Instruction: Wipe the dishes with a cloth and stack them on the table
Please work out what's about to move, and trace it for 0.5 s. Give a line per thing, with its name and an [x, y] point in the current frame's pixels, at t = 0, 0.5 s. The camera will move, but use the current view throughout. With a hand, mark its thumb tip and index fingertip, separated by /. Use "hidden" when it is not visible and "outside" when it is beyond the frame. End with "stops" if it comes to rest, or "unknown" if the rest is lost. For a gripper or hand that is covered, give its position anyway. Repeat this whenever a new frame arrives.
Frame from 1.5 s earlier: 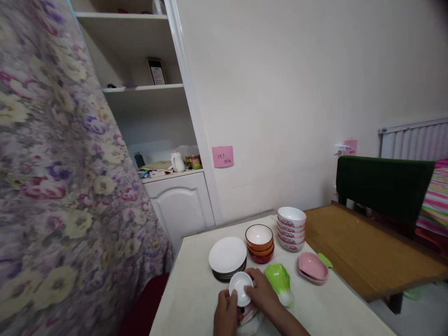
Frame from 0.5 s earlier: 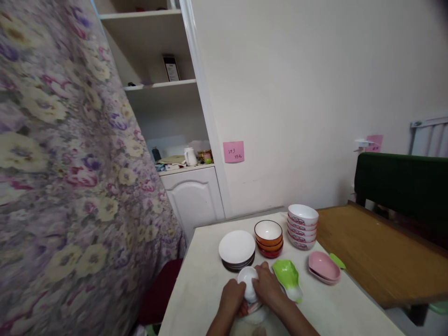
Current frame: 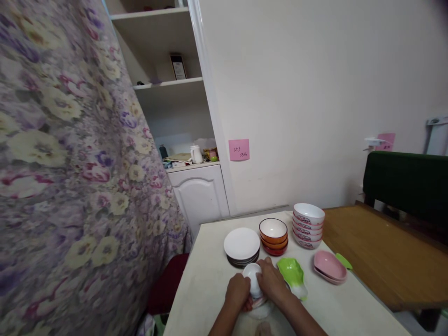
left hand: [252, 277]/[250, 285] [242, 270]/[245, 284]

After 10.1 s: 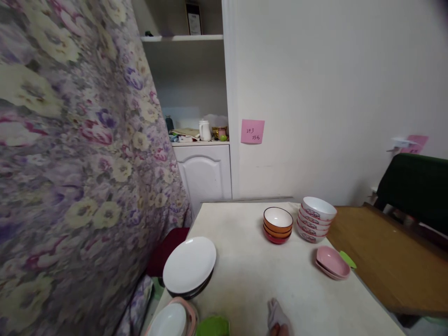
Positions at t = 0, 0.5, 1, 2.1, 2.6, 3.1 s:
stack of orange bowls: [278, 224] [278, 224] [278, 224] [215, 215] [202, 220] [201, 220]

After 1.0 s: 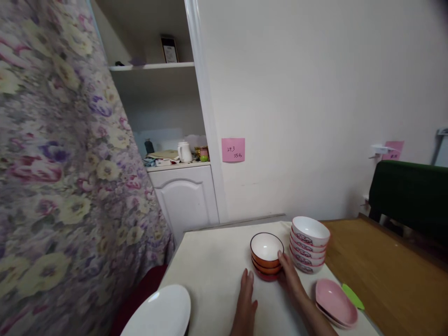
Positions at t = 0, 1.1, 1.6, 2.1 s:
stack of orange bowls: [267, 255] [194, 253] [179, 261] [177, 263]
left hand: [250, 276]/[247, 269] [181, 239]/[189, 249] [169, 249]/[179, 258] [165, 250]/[175, 257]

